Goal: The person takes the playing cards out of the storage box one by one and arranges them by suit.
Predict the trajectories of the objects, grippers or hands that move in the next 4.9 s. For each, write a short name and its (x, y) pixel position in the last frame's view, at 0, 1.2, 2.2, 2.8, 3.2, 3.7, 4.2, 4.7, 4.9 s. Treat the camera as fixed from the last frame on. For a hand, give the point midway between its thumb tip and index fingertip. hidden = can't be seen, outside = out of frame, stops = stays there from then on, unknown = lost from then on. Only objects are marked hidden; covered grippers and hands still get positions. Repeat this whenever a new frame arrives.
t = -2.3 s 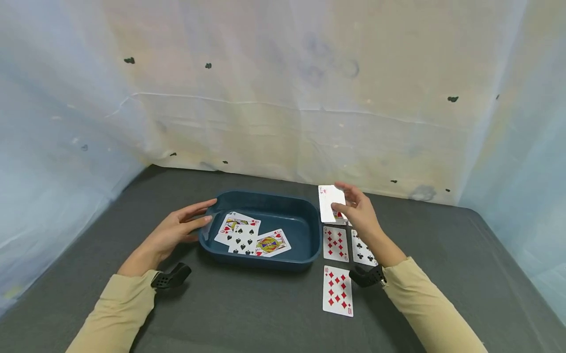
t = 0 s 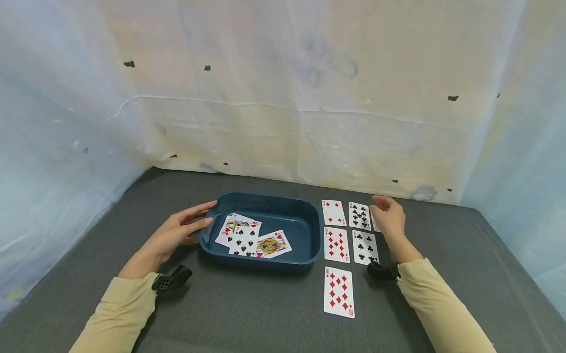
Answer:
jack of hearts card: (272, 245) (272, 245) (273, 245) (281, 238) (287, 229) (298, 222) (324, 220) (345, 230) (355, 237)
right hand: (372, 202) (271, 208) (267, 243) (278, 226) (286, 223) (299, 216) (327, 217) (348, 228) (358, 233)

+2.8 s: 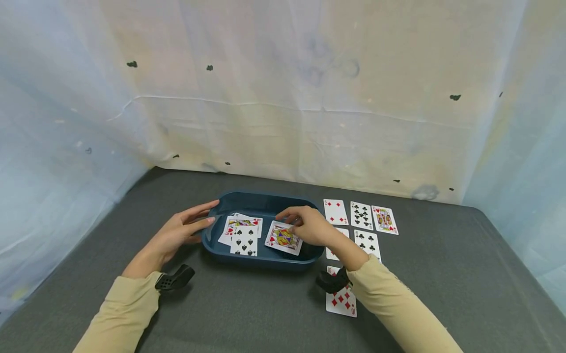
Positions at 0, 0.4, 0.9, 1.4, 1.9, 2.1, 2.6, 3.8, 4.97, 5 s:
jack of hearts card: (284, 237) (290, 229) (300, 221) (326, 219) (347, 230) (357, 236) (383, 247) (397, 252) hidden hidden
right hand: (280, 226) (288, 222) (302, 215) (329, 216) (350, 227) (361, 232) (386, 242) (403, 250) (361, 236) (359, 236)

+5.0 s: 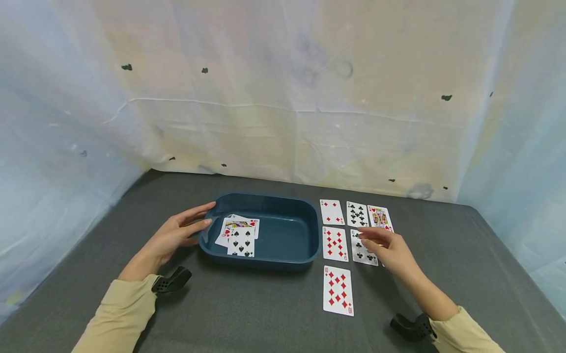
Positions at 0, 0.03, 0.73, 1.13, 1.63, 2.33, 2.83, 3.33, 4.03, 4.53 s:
queen of hearts card: (241, 226) (241, 226) (241, 226) (241, 226) (241, 226) (241, 226) (241, 226) (233, 240) (237, 246) (239, 243)
seven of spades card: (241, 242) (241, 242) (241, 242) (241, 242) (241, 242) (242, 242) (250, 243) (254, 250) (256, 241) (278, 239)
right hand: (357, 236) (355, 235) (297, 217) (269, 217) (246, 225) (240, 234) (239, 233) (236, 243) (247, 231) (236, 240)

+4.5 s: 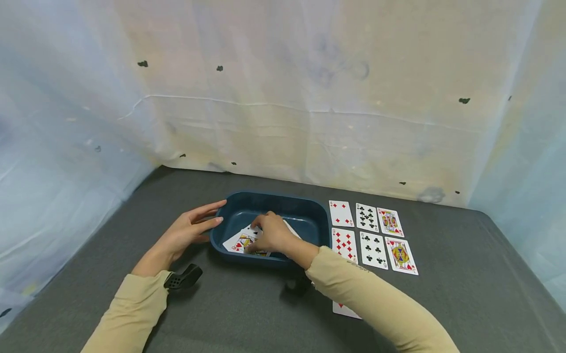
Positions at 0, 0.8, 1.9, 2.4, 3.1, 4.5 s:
queen of hearts card: (249, 242) (271, 236) (340, 237) (371, 253) (405, 282) (415, 299)
right hand: (246, 239) (265, 227) (339, 225) (369, 240) (402, 268) (408, 285)

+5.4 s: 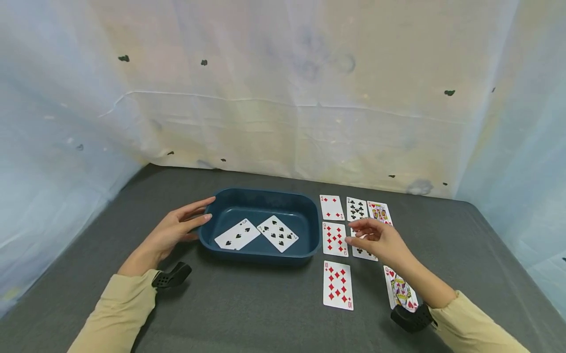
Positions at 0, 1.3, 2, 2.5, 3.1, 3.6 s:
seven of spades card: (278, 233) (277, 234) (276, 233) (276, 225) (293, 205) (318, 201)
right hand: (345, 234) (268, 224) (273, 234) (274, 215) (292, 199) (318, 195)

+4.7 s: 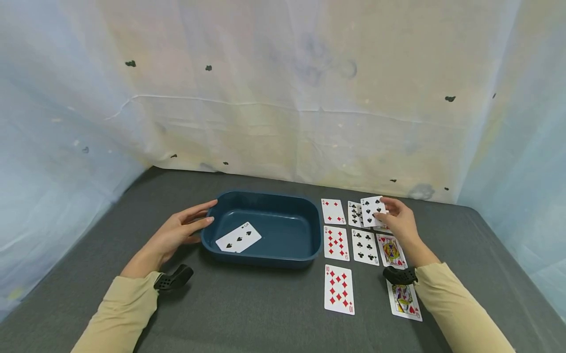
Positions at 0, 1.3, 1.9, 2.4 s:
seven of spades card: (374, 211) (404, 222) stops
right hand: (377, 207) (409, 223) (389, 208) (351, 201)

